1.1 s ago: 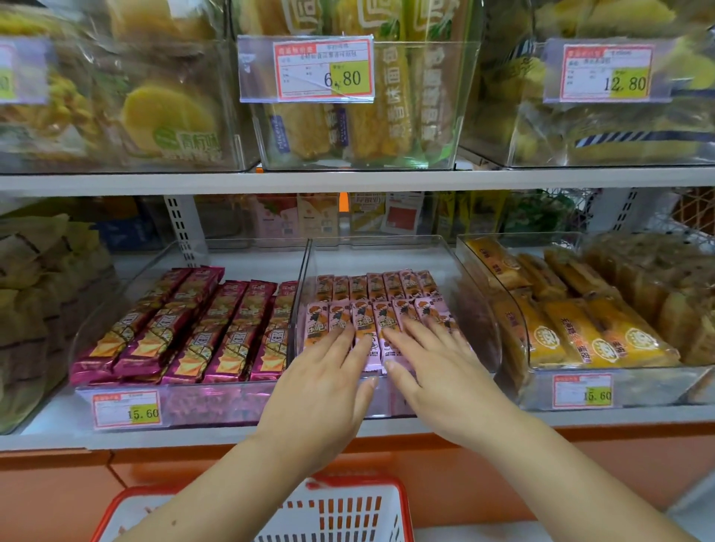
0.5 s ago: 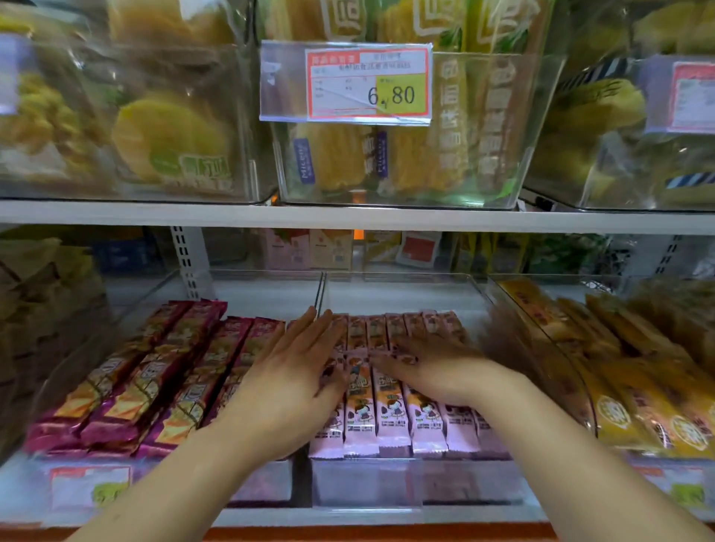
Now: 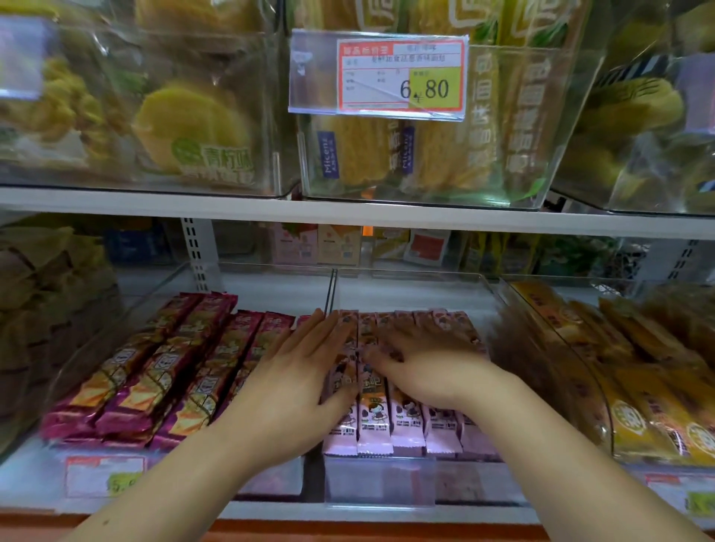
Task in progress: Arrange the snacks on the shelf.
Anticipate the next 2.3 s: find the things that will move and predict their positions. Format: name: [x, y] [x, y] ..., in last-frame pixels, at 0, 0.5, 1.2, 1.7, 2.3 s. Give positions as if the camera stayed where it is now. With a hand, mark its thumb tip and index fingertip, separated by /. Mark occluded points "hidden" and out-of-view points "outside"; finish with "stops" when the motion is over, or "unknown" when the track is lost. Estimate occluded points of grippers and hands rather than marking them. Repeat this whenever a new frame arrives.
left hand: [359, 380]/[352, 309] [281, 357]/[283, 303] [173, 491]/[183, 446] [221, 449]/[240, 370] [266, 478]/[269, 391]
right hand: [361, 353]/[368, 325] [345, 328]/[344, 288] [164, 503]/[204, 404] [250, 448]/[258, 363] [334, 460]/[364, 394]

